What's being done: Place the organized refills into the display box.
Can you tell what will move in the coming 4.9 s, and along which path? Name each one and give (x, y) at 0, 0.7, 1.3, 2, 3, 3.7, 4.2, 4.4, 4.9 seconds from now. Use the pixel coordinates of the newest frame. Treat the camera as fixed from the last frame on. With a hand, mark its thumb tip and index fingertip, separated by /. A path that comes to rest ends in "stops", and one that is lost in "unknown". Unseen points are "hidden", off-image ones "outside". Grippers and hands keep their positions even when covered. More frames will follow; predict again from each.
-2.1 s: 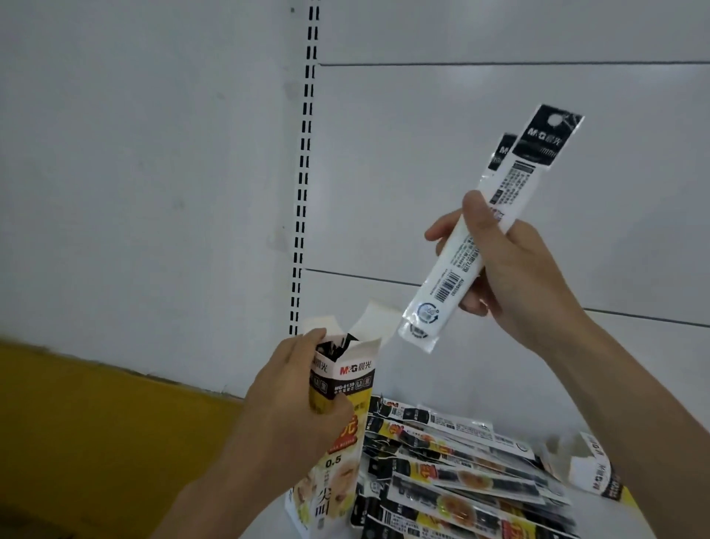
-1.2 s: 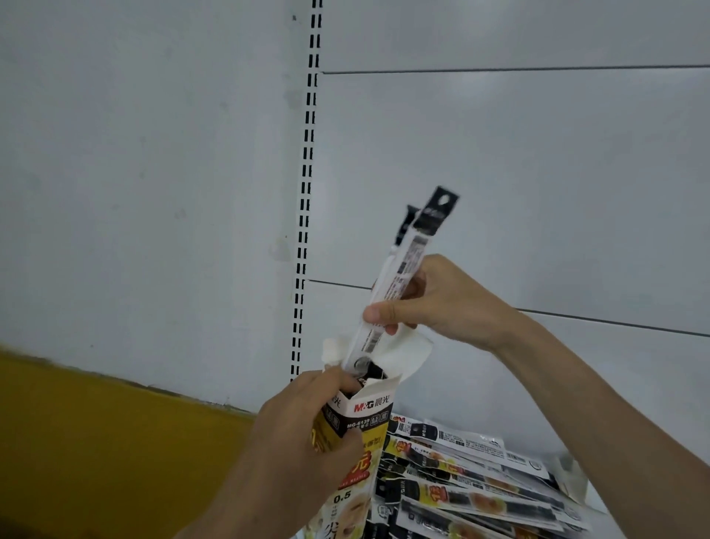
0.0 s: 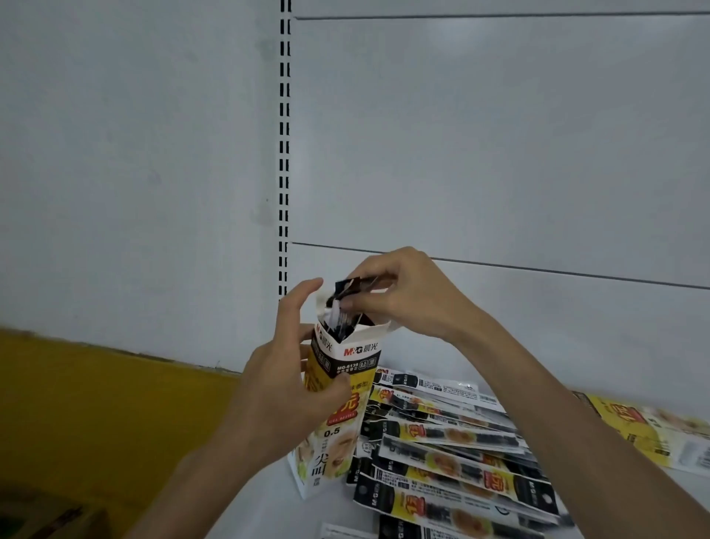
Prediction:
yellow M&G refill box: (335, 406) (332, 414) (335, 403) (332, 405) (335, 418) (342, 420) stops
bunch of packaged pen refills: (346, 306) (337, 328) hidden hidden hidden hidden hidden hidden hidden
bunch of packaged pen refills: hidden hidden (437, 428) (459, 457) (435, 248) (408, 213) (366, 291) (357, 308) hidden
left hand: (355, 377)/(332, 285) (358, 375)/(338, 296) (358, 353)/(348, 297) (360, 365)/(332, 305) (354, 362)/(327, 272) (368, 362)/(367, 328) (370, 369)/(351, 323) (366, 369)/(329, 298) (367, 365)/(354, 305)
right hand: (336, 302)/(332, 296) (335, 301)/(315, 328) (449, 436)/(433, 408) (424, 453)/(417, 427) (428, 243)/(404, 245) (394, 210)/(389, 215) (357, 269)/(363, 263) (355, 307)/(361, 313) (363, 310)/(356, 337)

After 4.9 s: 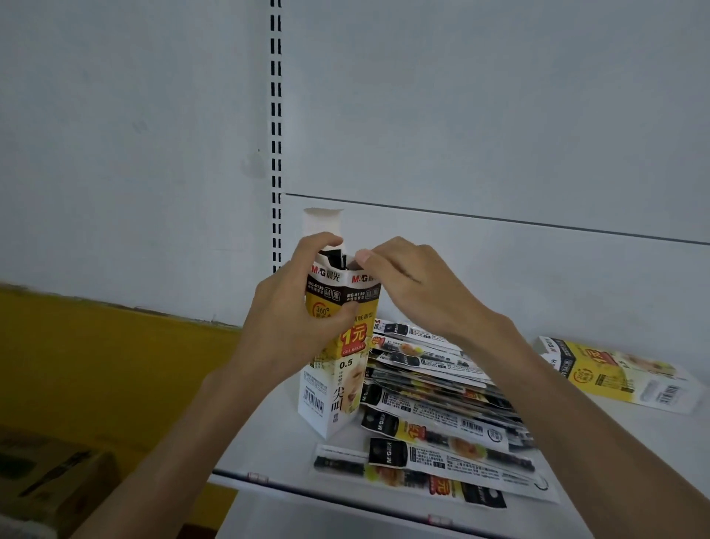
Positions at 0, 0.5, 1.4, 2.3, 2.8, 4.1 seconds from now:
bunch of packaged pen refills: hidden (439, 368) (451, 339) (480, 154) (398, 200) (344, 253)
left hand: (361, 302)/(349, 242) (361, 296)/(334, 257) (357, 289)/(360, 257) (363, 291)/(363, 254) (367, 291)/(362, 266) (359, 296)/(309, 267)
right hand: (357, 250)/(350, 279) (441, 370)/(431, 358) (423, 327)/(425, 338) (465, 110)/(440, 154) (360, 190)/(368, 221) (354, 236)/(340, 234)

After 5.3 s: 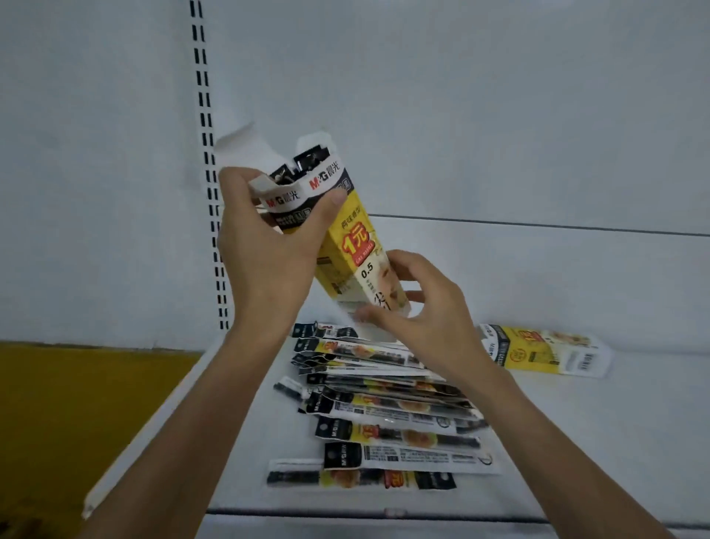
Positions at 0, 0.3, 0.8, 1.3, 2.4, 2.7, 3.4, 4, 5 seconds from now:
yellow M&G refill box: (338, 244) (526, 338) (573, 374) stops
yellow M&G refill box with red-edged flap: (544, 350) (544, 350) (544, 350) (541, 334) (247, 313) (239, 346) (265, 352) (272, 358) (259, 343)
bunch of packaged pen refills: hidden hidden hidden hidden (402, 445) (403, 411) (367, 269) (327, 204) hidden
bunch of packaged pen refills: hidden hidden hidden hidden hidden hidden (366, 414) (366, 414) (383, 386)
left hand: (342, 183)/(279, 185) (462, 334)/(473, 326) (552, 404)/(525, 352) (546, 405)/(527, 366) (255, 274)/(202, 241) (245, 302)/(203, 264) (301, 316)/(259, 265) (317, 330)/(273, 269) (276, 296)/(238, 257)
right hand: (352, 306)/(372, 255) (562, 361)/(541, 315) (601, 375)/(579, 346) (577, 349)/(559, 330) (364, 452)/(355, 407) (361, 407)/(352, 376) (370, 252)/(359, 234) (330, 194)/(332, 181) (363, 376)/(374, 371)

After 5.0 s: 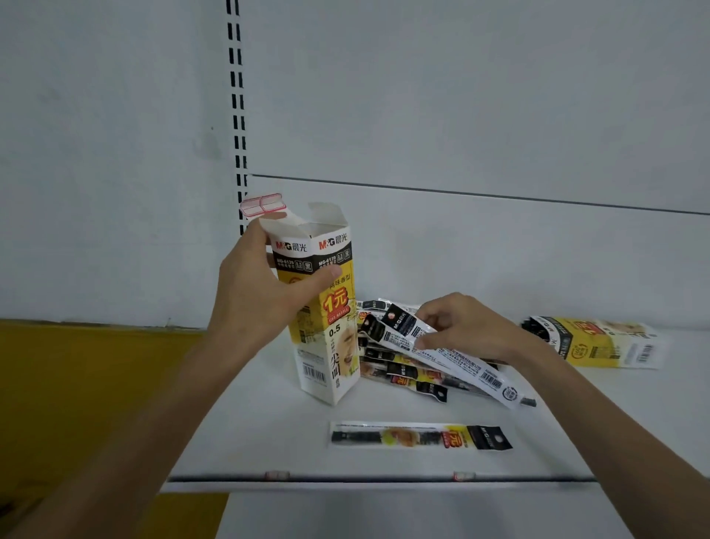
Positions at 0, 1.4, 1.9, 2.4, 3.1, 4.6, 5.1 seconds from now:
yellow M&G refill box with red-edged flap: (319, 313) (336, 322) (333, 323) (335, 322) (337, 321) (341, 320) (349, 327)
bunch of packaged pen refills: (449, 356) (361, 146) hidden hidden hidden hidden hidden
single packaged pen refill: (419, 436) (419, 436) (419, 436) (424, 397) (421, 360) stops
bunch of packaged pen refills: hidden hidden hidden hidden (440, 349) (440, 85) (442, 103)
left hand: (337, 265)/(295, 225) (367, 308)/(329, 246) (354, 299)/(320, 243) (353, 296)/(315, 244) (356, 290)/(320, 241) (375, 329)/(336, 236) (382, 332)/(349, 252)
right hand: (410, 348)/(422, 344) (350, 151)/(370, 124) (390, 294)/(395, 285) (406, 407)/(407, 396) (426, 363)/(416, 353) (429, 59)/(398, 46) (424, 90)/(400, 90)

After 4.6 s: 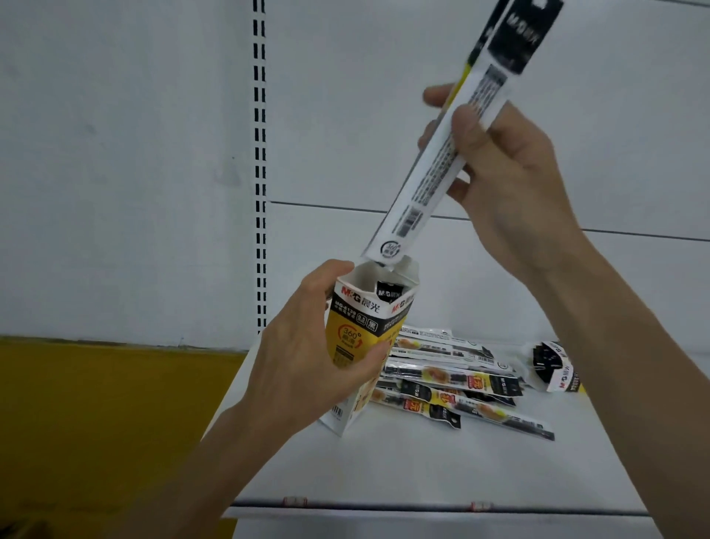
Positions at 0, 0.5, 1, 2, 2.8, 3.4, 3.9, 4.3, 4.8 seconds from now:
yellow M&G refill box with red-edged flap: (362, 347) (370, 354) (379, 353) (354, 350) (328, 349) (338, 345) (383, 335) (368, 333) (370, 346)
bunch of packaged pen refills: (457, 133) (460, 149) (418, 258) hidden hidden hidden hidden hidden hidden
bunch of packaged pen refills: (466, 408) (466, 408) (466, 408) (425, 407) (392, 426) (462, 283) (542, 169) (493, 173) (448, 201)
left hand: (394, 356)/(359, 267) (402, 359)/(371, 282) (409, 356)/(378, 278) (375, 329)/(340, 272) (348, 326)/(304, 270) (363, 335)/(327, 270) (398, 354)/(387, 289) (386, 358)/(372, 287) (388, 366)/(381, 294)
right hand: (448, 110)/(420, 100) (443, 138)/(421, 137) (410, 277)/(386, 223) (405, 407)/(417, 399) (395, 438)/(355, 415) (437, 241)/(426, 259) (559, 111)/(493, 145) (467, 150)/(472, 191) (420, 214)/(430, 223)

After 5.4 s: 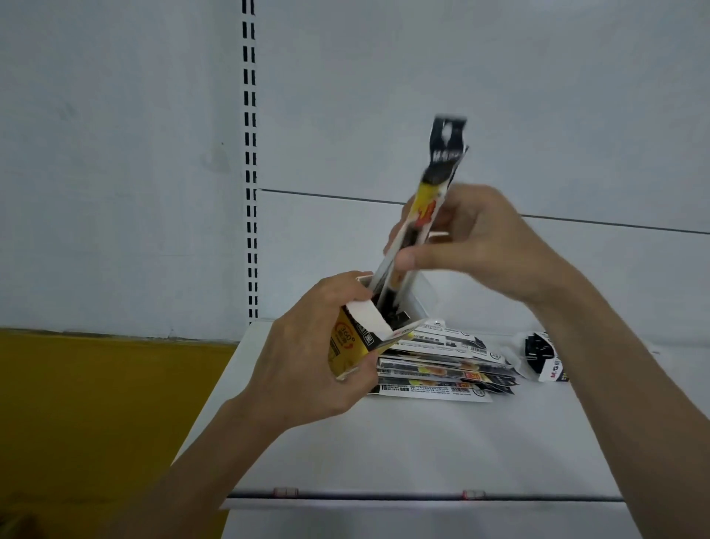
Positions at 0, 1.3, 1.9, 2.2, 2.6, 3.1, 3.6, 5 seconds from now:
yellow M&G refill box with red-edged flap: (363, 337) (331, 321) (323, 325) (327, 333) (343, 334) (350, 337) (359, 334) (336, 339)
bunch of packaged pen refills: hidden hidden (426, 345) (439, 336) (430, 267) (476, 98) (393, 192) (358, 243)
left hand: (382, 354)/(369, 286) (354, 308)/(324, 257) (349, 285)/(309, 230) (353, 293)/(318, 222) (361, 307)/(342, 252) (371, 318)/(393, 282) (393, 322)/(378, 266) (354, 274)/(350, 245)
right hand: (390, 271)/(398, 233) (415, 345)/(411, 329) (430, 337)/(412, 339) (423, 330)/(428, 338) (423, 301)/(414, 284) (434, 138)/(451, 139) (367, 254)/(366, 243) (357, 249)/(350, 230)

